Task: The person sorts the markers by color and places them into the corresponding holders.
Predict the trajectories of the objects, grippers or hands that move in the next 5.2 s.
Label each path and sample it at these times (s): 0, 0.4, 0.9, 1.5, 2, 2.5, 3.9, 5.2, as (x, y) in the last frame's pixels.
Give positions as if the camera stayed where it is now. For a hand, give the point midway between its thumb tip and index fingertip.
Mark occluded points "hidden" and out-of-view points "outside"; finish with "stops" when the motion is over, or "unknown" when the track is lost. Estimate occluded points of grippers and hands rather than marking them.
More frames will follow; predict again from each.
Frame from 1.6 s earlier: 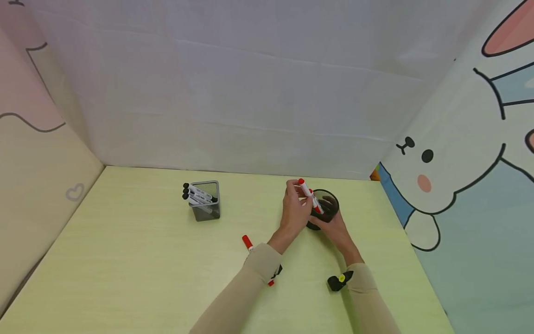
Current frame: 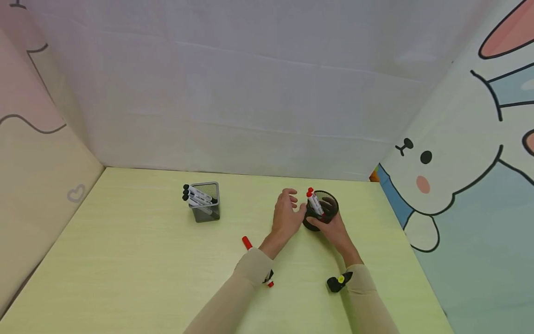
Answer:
red-capped white marker: (258, 262) (258, 262) (258, 262) (258, 262) (258, 262) (258, 262) (259, 263) (273, 240)
left hand: (300, 199) (297, 202) (291, 210) (284, 223) (278, 232) (271, 243) (258, 265) (273, 243)

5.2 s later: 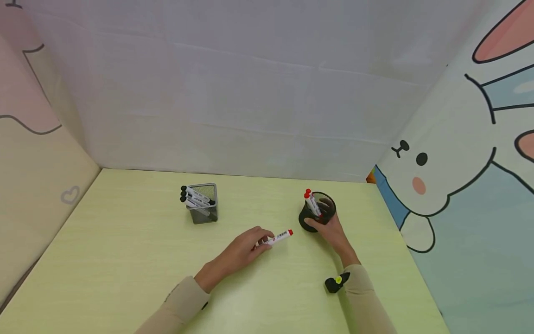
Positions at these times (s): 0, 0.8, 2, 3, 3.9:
red-capped white marker: (271, 241) (285, 228) (297, 205) (304, 191) (312, 195)
left hand: (271, 244) (286, 230) (297, 204) (304, 188) (310, 192)

